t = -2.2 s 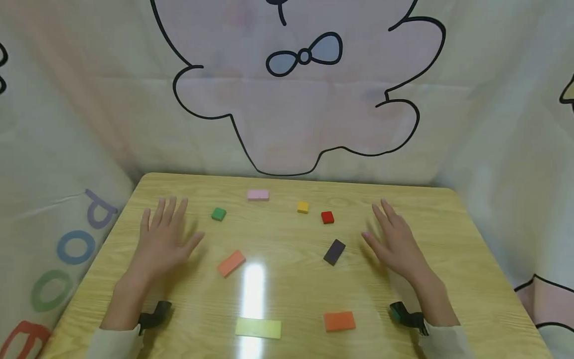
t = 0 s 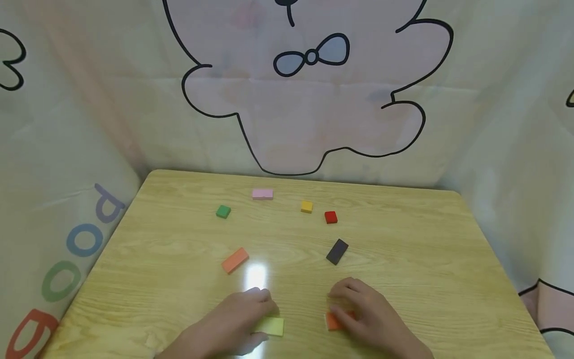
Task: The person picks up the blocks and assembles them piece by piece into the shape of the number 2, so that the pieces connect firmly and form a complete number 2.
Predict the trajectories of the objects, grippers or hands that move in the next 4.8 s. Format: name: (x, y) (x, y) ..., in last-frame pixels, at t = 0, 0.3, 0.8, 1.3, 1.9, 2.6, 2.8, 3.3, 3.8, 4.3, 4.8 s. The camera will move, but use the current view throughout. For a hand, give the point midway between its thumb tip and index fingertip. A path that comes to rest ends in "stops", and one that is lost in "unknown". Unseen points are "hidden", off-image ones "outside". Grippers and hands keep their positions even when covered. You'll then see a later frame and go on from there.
long yellow-green block: (264, 325) (264, 325) (265, 324) (271, 310) (280, 295) stops
orange rectangular block: (340, 321) (340, 321) (342, 321) (342, 320) (342, 322) (340, 320) (340, 320) (332, 308) (317, 296) (313, 294) (312, 294)
left hand: (273, 330) (270, 331) (267, 330) (276, 315) (285, 302) stops
right hand: (334, 306) (332, 320) (333, 324) (334, 326) (336, 325) (334, 324) (333, 324) (327, 310) (313, 298) (309, 296) (308, 298)

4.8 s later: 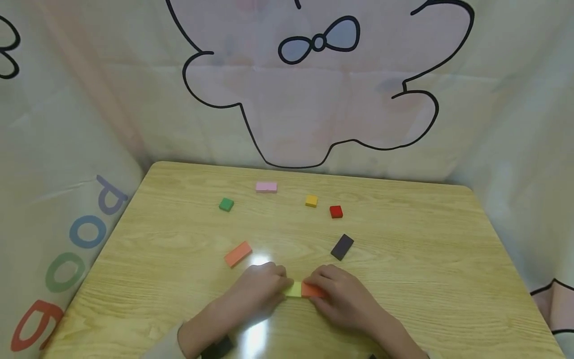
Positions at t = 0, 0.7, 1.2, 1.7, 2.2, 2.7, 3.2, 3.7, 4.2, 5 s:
salmon-orange rectangular block: (239, 253) (239, 253) (239, 253) (239, 253) (239, 253) (239, 253) (240, 252) (240, 253) (245, 251) (269, 250)
left hand: (289, 297) (288, 296) (286, 295) (291, 295) (272, 252) (255, 240) (244, 251) (245, 253) (252, 252) (276, 255)

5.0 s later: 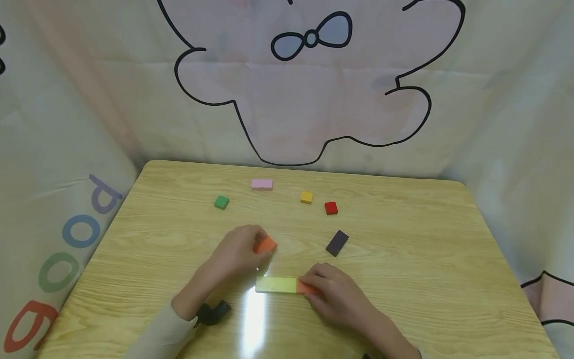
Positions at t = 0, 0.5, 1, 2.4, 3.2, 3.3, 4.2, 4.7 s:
salmon-orange rectangular block: (264, 247) (271, 255) (274, 257) stops
left hand: (271, 252) (278, 257) (280, 261) stops
right hand: (306, 290) (306, 290) (307, 290) (307, 290) (306, 290) (306, 290) (305, 289) (309, 279)

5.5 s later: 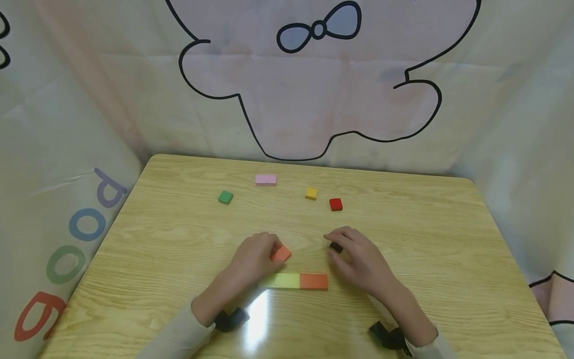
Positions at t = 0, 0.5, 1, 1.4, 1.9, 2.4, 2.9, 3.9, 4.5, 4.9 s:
dark purple rectangular block: (339, 243) (339, 243) (341, 240) (340, 239) (339, 238) (326, 235) (315, 233) (294, 235) stops
right hand: (331, 248) (338, 243) (340, 242) (342, 244) (341, 243) (329, 240) (316, 238) (297, 240) stops

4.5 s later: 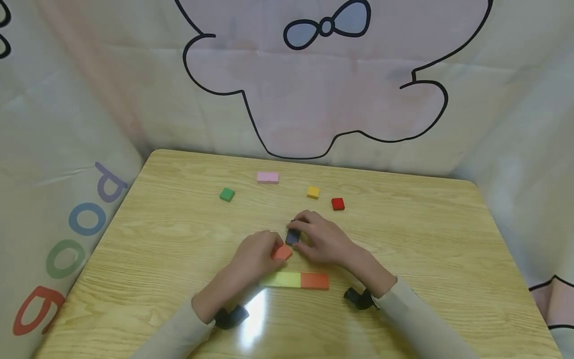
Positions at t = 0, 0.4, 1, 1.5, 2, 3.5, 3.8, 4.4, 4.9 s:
right hand: (295, 238) (294, 240) (295, 241) (295, 241) (294, 238) (330, 203) (335, 203) (337, 205) (340, 207)

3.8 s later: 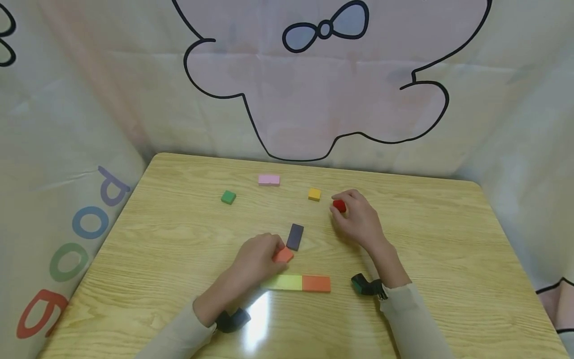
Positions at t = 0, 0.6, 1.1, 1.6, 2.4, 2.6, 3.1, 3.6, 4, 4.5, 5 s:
small red square block: (339, 205) (339, 206) (340, 206) (338, 206) (320, 208) (312, 210) (301, 214) (298, 216) stops
right hand: (336, 205) (339, 206) (341, 208) (342, 208) (324, 209) (314, 213) (304, 217) stops

